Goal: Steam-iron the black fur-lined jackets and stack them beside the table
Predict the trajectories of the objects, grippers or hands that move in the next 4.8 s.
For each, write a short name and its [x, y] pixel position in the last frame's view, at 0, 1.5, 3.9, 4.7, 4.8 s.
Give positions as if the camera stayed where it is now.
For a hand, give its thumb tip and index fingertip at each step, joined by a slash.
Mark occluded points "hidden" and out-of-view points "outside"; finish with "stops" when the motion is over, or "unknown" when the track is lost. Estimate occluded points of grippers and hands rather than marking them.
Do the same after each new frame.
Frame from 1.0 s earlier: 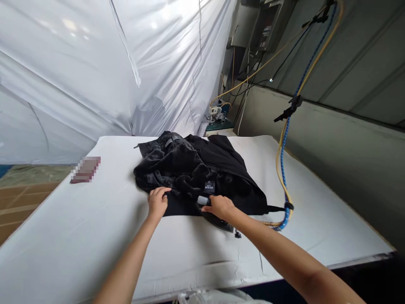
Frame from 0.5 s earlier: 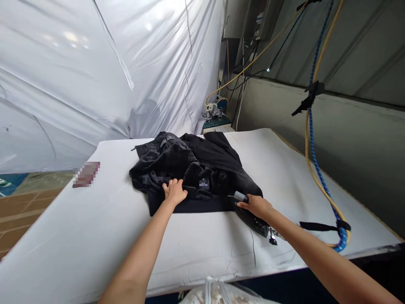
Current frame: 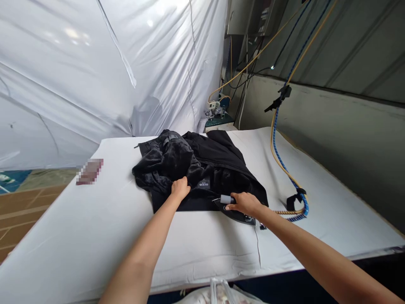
black fur-lined jacket: [196, 171] [195, 174] [197, 162] [190, 164] [190, 165]
steam iron with hose: [238, 212] [279, 214] [286, 191] stops
left hand: [186, 186]/[186, 183] [215, 190]/[214, 195] [144, 180]/[147, 164] [162, 195]/[170, 193] [158, 198]/[166, 198]
right hand: [226, 208]/[232, 199] [264, 196]/[272, 199] unknown

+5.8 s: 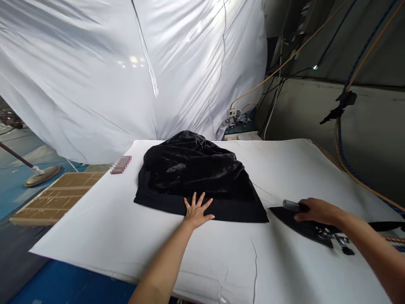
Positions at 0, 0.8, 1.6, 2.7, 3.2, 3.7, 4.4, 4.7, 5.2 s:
black fur-lined jacket: [197, 179] [197, 179] [198, 174] [182, 171] [180, 170] [177, 168] stops
steam iron with hose: [309, 223] [248, 209] [215, 204] [175, 204] [173, 204] [174, 204] [170, 204] [168, 205] [162, 201]
left hand: [214, 217]/[212, 199] [204, 209]/[203, 197] [148, 206]/[153, 199] [149, 169]/[151, 169] [138, 161]/[144, 169] [142, 150]/[142, 150] [145, 182]/[149, 181] [144, 181]/[148, 178] [139, 175]/[144, 174]
right hand: [288, 211]/[290, 202] [236, 209]/[244, 204] [197, 200]/[206, 197] [149, 189]/[163, 190] [146, 191]/[160, 192] [147, 189]/[161, 191] [145, 191]/[158, 188] [144, 192]/[154, 190] [140, 185]/[152, 187]

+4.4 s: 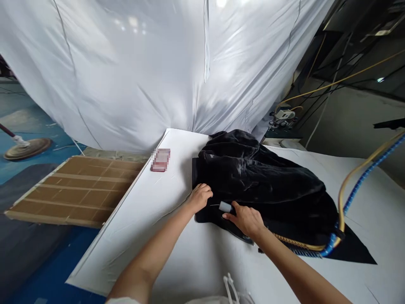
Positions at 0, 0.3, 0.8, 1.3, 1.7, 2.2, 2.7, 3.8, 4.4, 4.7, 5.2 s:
steam iron with hose: [238, 225] [236, 227] [224, 220] [223, 218] [224, 209] [234, 221] [223, 226] [222, 221] [217, 222] [212, 208] [210, 203]
left hand: [207, 195]/[212, 194] [201, 192]/[207, 188] [196, 183]/[201, 182] [199, 180]/[202, 172] [191, 182]/[195, 179] [197, 201]/[193, 196] [194, 212]/[196, 202] [192, 188]/[196, 188] [190, 188]/[196, 182] [189, 185]/[190, 176] [174, 203]/[174, 204]
right hand: [225, 213]/[233, 208] [223, 215]/[229, 210] [212, 203]/[222, 205] [211, 200]/[222, 203] [211, 189]/[222, 194] [217, 201]/[227, 200] [211, 208]/[220, 205] [208, 201]/[219, 202] [203, 203]/[214, 202] [200, 189]/[211, 191] [193, 188]/[204, 186]

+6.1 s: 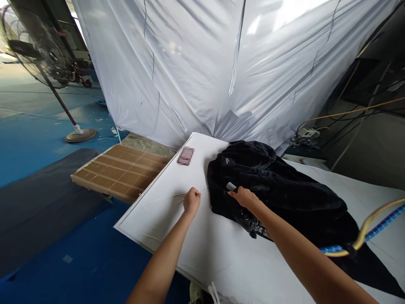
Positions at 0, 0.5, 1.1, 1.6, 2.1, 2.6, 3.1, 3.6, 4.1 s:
black fur-lined jacket: [282, 198] [283, 201] [277, 195] [279, 195] [277, 199] [276, 203] [287, 211] [292, 209] [288, 185]
steam iron with hose: [243, 210] [238, 211] [226, 192] [230, 201] [264, 228] [393, 292] outside outside outside
left hand: [199, 193]/[200, 194] [211, 181]/[214, 177] [203, 173]/[208, 169] [201, 173]/[206, 172] [218, 187]/[223, 187] [257, 216]/[264, 218] [256, 232]/[263, 226] [254, 222]/[255, 222] [253, 188]/[255, 186]
right hand: [229, 191]/[237, 193] [226, 197]/[235, 199] [216, 180]/[224, 183] [214, 195]/[220, 192] [240, 211]/[247, 210] [340, 255]/[342, 252] outside [343, 249]/[325, 238] [361, 206]/[351, 200]

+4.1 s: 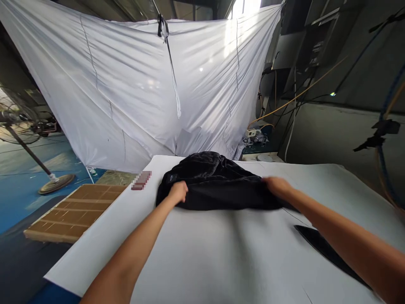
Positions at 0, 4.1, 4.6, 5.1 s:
black fur-lined jacket: [215, 183] [212, 203] [214, 198] [225, 215]
left hand: [185, 194]/[187, 192] [182, 182]/[181, 180] [168, 164]/[171, 160] [186, 187]/[186, 182]
right hand: [268, 186]/[263, 184] [227, 161]/[233, 158] [259, 160]/[258, 155] [262, 173]/[262, 172]

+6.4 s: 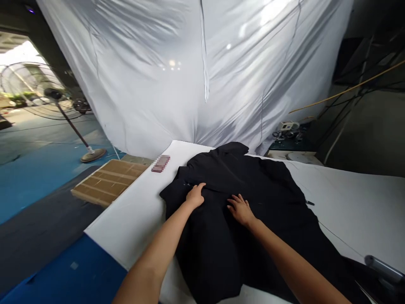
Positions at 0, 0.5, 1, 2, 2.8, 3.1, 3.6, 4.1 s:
black fur-lined jacket: [244, 215] [243, 209] [241, 215] [227, 213] [232, 215] [231, 210] [228, 215] [227, 223]
left hand: [199, 197]/[204, 186] [161, 195]/[162, 192] [172, 195]/[171, 193] [180, 173]/[179, 168] unknown
right hand: [229, 206]/[228, 200] [221, 212]/[223, 198] [263, 228]/[270, 210] [279, 194]/[281, 195] [281, 167]/[282, 171] [277, 160]/[280, 165] [278, 201]/[282, 196] [270, 242]/[278, 229]

